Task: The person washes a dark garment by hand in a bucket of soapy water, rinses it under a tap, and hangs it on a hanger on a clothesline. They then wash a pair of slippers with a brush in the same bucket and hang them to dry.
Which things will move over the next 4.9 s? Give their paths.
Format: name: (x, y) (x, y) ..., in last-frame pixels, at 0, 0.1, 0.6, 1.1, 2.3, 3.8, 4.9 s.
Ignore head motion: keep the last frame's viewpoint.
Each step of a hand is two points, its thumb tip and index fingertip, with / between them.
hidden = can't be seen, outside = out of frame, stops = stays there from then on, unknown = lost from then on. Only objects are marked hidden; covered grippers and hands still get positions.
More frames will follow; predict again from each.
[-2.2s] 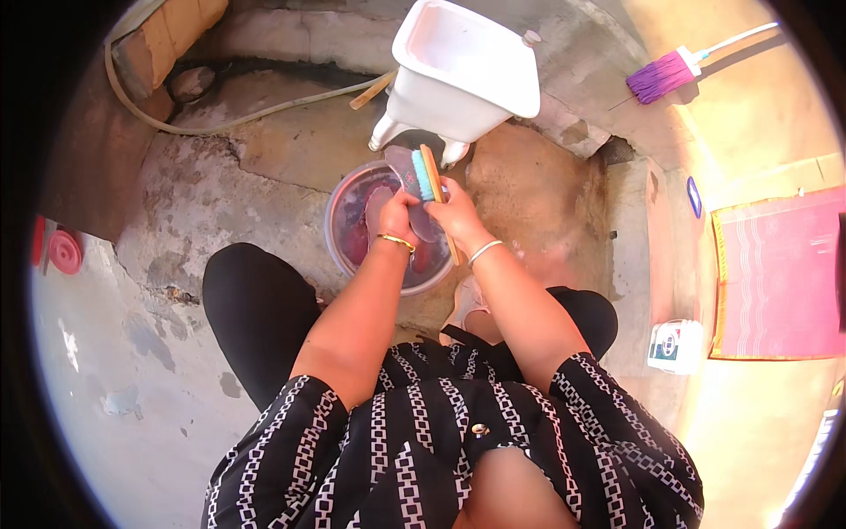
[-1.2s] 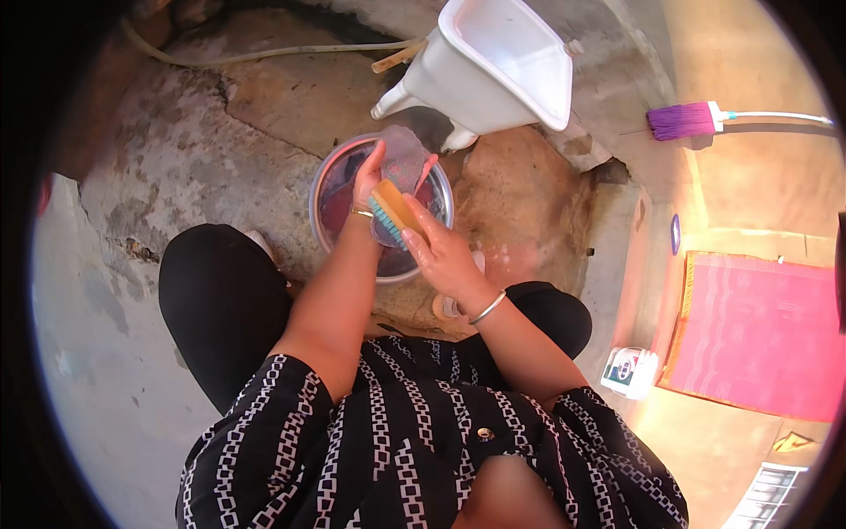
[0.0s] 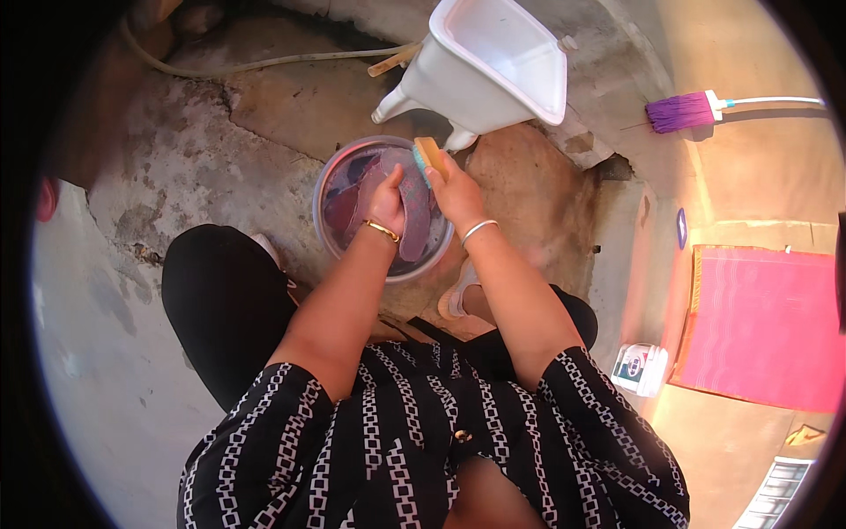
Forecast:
wooden scrub brush with blue bristles: (432, 168) (417, 196) (436, 170) (413, 203) (416, 164) (382, 176) (405, 176)
gray-purple insole: (412, 205) (399, 206) (420, 203) (397, 166) (407, 207) (362, 203) (398, 200)
left hand: (388, 163)/(416, 163) (381, 158)/(409, 156) (395, 155)/(423, 155) (383, 144)/(416, 142) (381, 141)/(413, 136) (327, 194)/(351, 185) (368, 175)/(396, 173)
right hand: (423, 179)/(437, 160) (418, 193)/(430, 168) (428, 182)/(442, 160) (417, 199)/(430, 169) (410, 185)/(427, 155) (379, 181)/(390, 162) (399, 196)/(410, 176)

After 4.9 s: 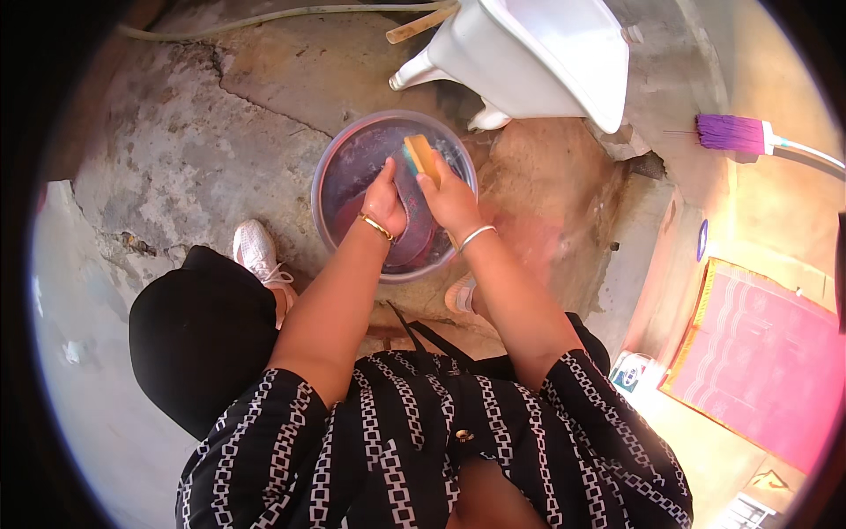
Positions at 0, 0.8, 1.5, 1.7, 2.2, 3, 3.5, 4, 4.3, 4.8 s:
wooden scrub brush with blue bristles: (424, 167) (393, 222) (411, 174) (399, 189) (452, 175) (436, 157) (399, 216) (420, 182) (417, 181) (433, 159)
gray-purple insole: (414, 209) (378, 183) (356, 199) (356, 200) (356, 172) stops
gray-purple insole: hidden hidden (382, 219) (390, 211) (414, 186) (424, 209) (394, 184) (407, 215) (407, 215) (418, 195)
left hand: (380, 159)/(414, 158) (361, 159)/(392, 154) (353, 194)/(336, 182) (347, 196)/(330, 176) (381, 143)/(407, 151) (382, 149)/(424, 155) (373, 151)/(411, 153) (371, 150)/(418, 157) stops
right hand: (415, 192)/(430, 165) (395, 226)/(408, 191) (398, 188)/(418, 175) (386, 204)/(408, 197) (429, 188)/(434, 179) (424, 177)/(437, 154) (401, 211)/(413, 182) (422, 183)/(435, 163) (419, 180)/(434, 160) (420, 173)/(435, 155)

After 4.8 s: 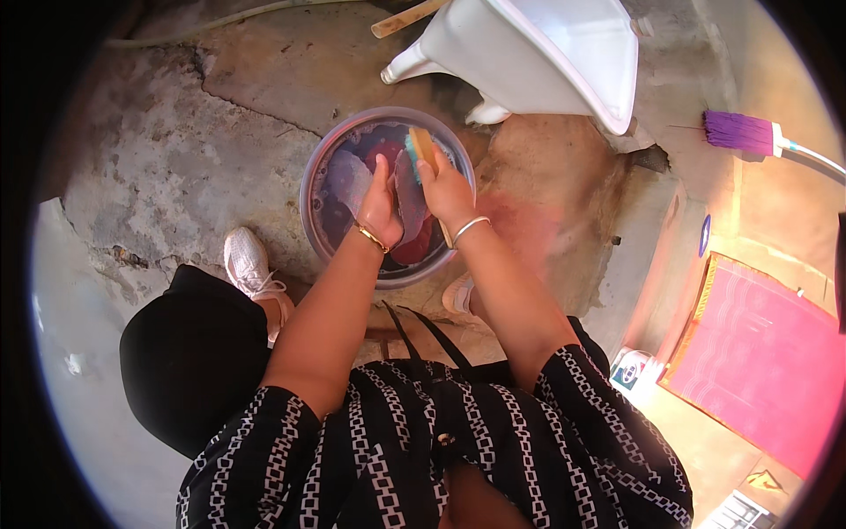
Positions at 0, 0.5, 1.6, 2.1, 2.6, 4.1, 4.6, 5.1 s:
wooden scrub brush with blue bristles: (424, 159) (394, 198) (386, 207) (386, 218) (399, 194) (410, 176) (410, 176) hidden
gray-purple insole: (348, 180) (348, 180) (348, 180) (348, 180) (348, 180) (403, 232) hidden hidden
gray-purple insole: (410, 198) (385, 203) (376, 186) (386, 188) (388, 197) (411, 241) hidden hidden
left hand: (358, 155)/(407, 157) (352, 154)/(400, 161) (351, 156)/(393, 158) (361, 156)/(406, 163) (370, 153)/(406, 156) (374, 208)/(378, 206) unknown
right hand: (410, 176)/(427, 154) (403, 198)/(416, 172) (391, 214)/(403, 183) (393, 214)/(407, 182) (408, 192)/(422, 167) (418, 219)/(423, 206) unknown

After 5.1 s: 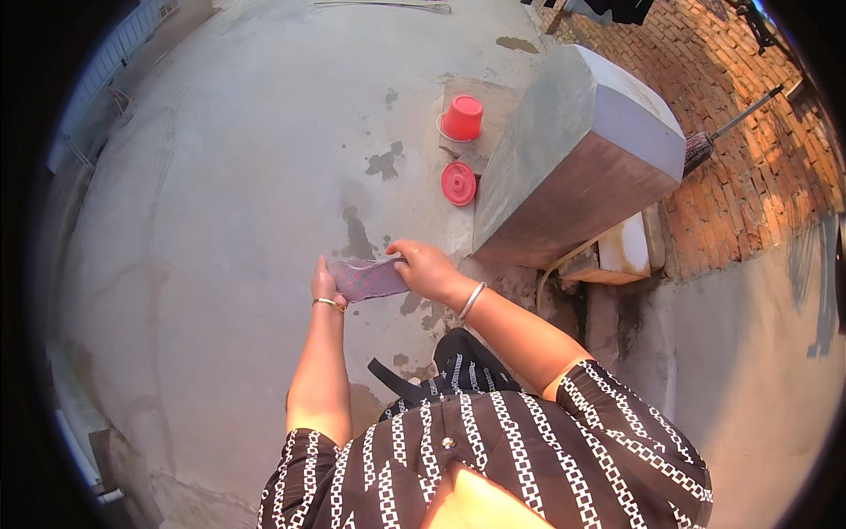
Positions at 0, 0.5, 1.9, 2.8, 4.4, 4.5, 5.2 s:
gray-purple insole: (368, 279) (306, 104) (508, 8) outside (687, 20) (682, 20) (663, 26)
gray-purple insole: (368, 283) (303, 108) (507, 6) (627, 8) (689, 37) (682, 37) (661, 40)
dark gray clip hanger: hidden hidden hidden outside (722, 28) (718, 33) (685, 35)
left hand: (320, 254)/(340, 259) (277, 151)/(274, 155) (513, 5)/(512, 8) (640, 10)/(641, 12) (703, 40)/(706, 43) (697, 40)/(699, 43) (676, 41)/(680, 50)
right hand: (397, 267)/(393, 255) (316, 104)/(314, 94) (520, 6)/(523, 7) (643, 8)/(646, 12) (714, 38)/(724, 45) (711, 42)/(721, 50) (684, 45)/(689, 51)

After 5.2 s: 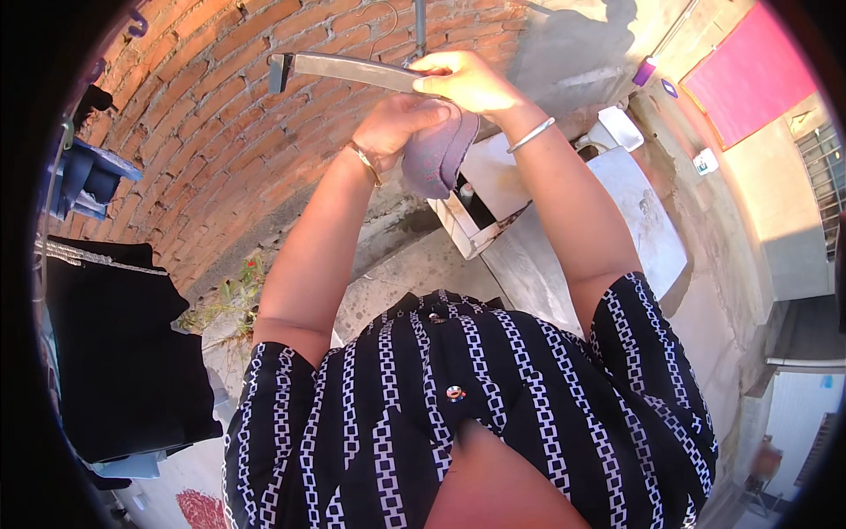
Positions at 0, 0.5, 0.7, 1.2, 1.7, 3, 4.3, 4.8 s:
gray-purple insole: (447, 156) (387, 207) (378, 203) (345, 216) (344, 219) (382, 216) (384, 238) (387, 238)
gray-purple insole: (427, 159) (369, 213) (358, 210) (323, 229) (323, 233) (327, 236) (282, 254) (284, 251)
dark gray clip hanger: (364, 73) (279, 169) (259, 192) (215, 172) (221, 190) (277, 189) (282, 226) (284, 223)
left hand: (447, 113)/(451, 106) (365, 164)/(378, 149) (346, 186)/(350, 168) (311, 212)/(302, 206) (310, 210)/(302, 206) (277, 185)/(285, 179) (248, 234)/(250, 223) (249, 233)/(251, 211)
right hand: (415, 88)/(406, 76) (386, 152)/(383, 132) (362, 170)/(362, 143) (314, 171)/(320, 154) (317, 190)/(322, 174) (332, 137)/(337, 120) (250, 224)/(252, 201) (255, 228)/(258, 210)

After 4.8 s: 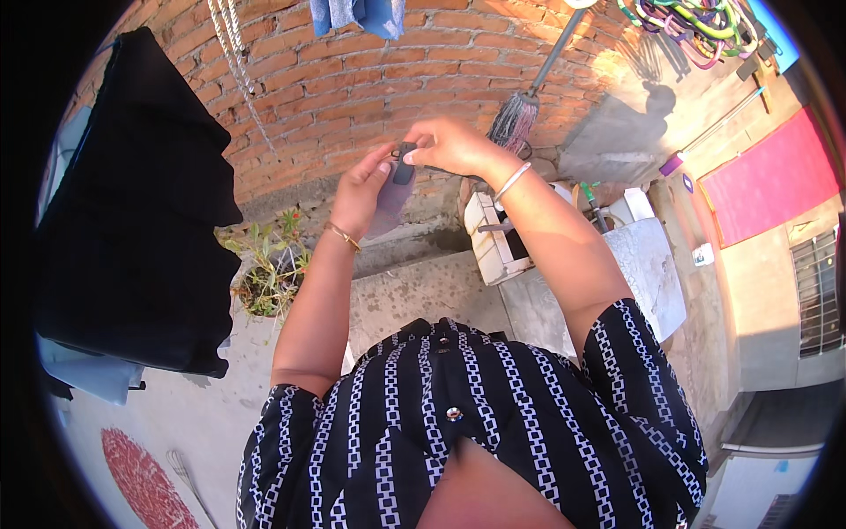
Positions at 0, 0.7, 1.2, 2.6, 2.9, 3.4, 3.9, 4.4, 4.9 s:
gray-purple insole: (494, 226) (502, 188) (435, 186) (242, 28) hidden hidden hidden hidden hidden
gray-purple insole: (390, 201) (336, 201) (231, 139) (183, 51) hidden hidden hidden hidden hidden
dark gray clip hanger: (456, 167) (425, 147) (279, 25) hidden hidden hidden hidden hidden hidden
left hand: (387, 163)/(393, 146) (328, 166)/(328, 150) (201, 81)/(179, 67) (401, 298)/(403, 287) (438, 348)/(441, 337) (440, 422)/(445, 412) (552, 453)/(554, 449) (622, 385)/(621, 382) (664, 314)/(664, 312)
right hand: (406, 160)/(408, 148) (504, 172)/(506, 139) (376, 27)/outside (495, 356)/(498, 346) (524, 423)/(521, 415) (513, 510)/(509, 501) outside (637, 455)/(633, 451) (692, 376)/(688, 374)

